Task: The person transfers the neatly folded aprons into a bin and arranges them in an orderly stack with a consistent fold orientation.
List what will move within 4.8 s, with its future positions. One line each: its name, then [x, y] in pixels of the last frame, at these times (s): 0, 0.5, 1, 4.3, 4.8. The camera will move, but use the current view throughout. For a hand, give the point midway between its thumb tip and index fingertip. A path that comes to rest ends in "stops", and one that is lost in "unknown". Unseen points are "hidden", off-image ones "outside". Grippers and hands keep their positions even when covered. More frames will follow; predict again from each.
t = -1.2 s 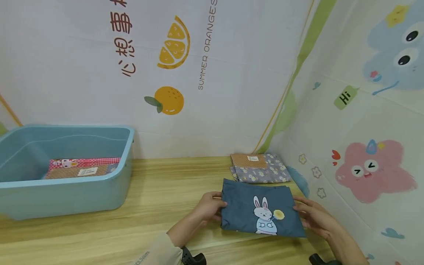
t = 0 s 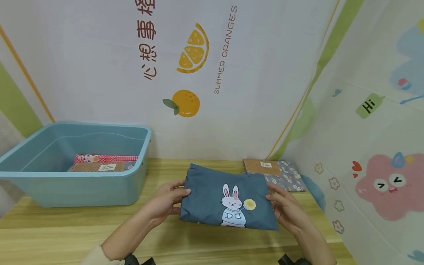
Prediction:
folded dark blue apron with rabbit print: [229, 199] [202, 187] [179, 178] [101, 164] [101, 164]
left hand: [187, 185] [159, 176] [131, 169] unknown
right hand: [263, 190] [240, 177] [218, 164] [128, 132] [144, 139]

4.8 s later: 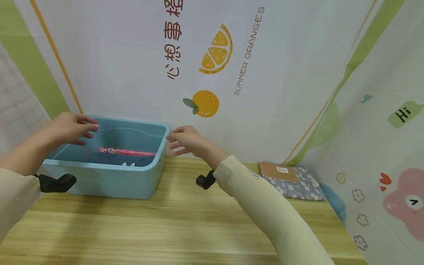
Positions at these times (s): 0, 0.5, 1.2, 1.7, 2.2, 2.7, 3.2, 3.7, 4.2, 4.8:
folded purple floral apron with brown patch: [291, 181] [291, 181] [291, 181] [291, 181] [291, 181] [291, 181] [292, 179] [290, 184] [286, 188] [285, 191]
left hand: [93, 125] [156, 131] [212, 155] [237, 176] [253, 182] [258, 179] [259, 178] [258, 184] [253, 188] [250, 192]
right hand: [165, 137] [220, 153] [277, 171] [302, 174] [314, 182] [318, 184] [308, 191] [308, 198] [314, 196] [307, 200]

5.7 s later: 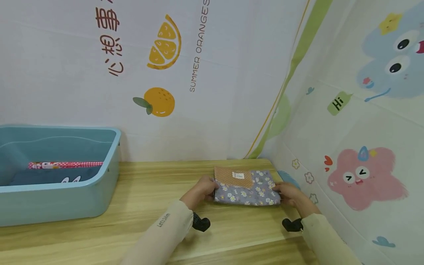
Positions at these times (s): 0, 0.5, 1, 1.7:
folded purple floral apron with brown patch: [245, 187] [243, 185] [238, 178] hidden
left hand: [216, 188] [211, 185] [205, 176] unknown
right hand: [271, 186] [269, 183] [267, 176] unknown

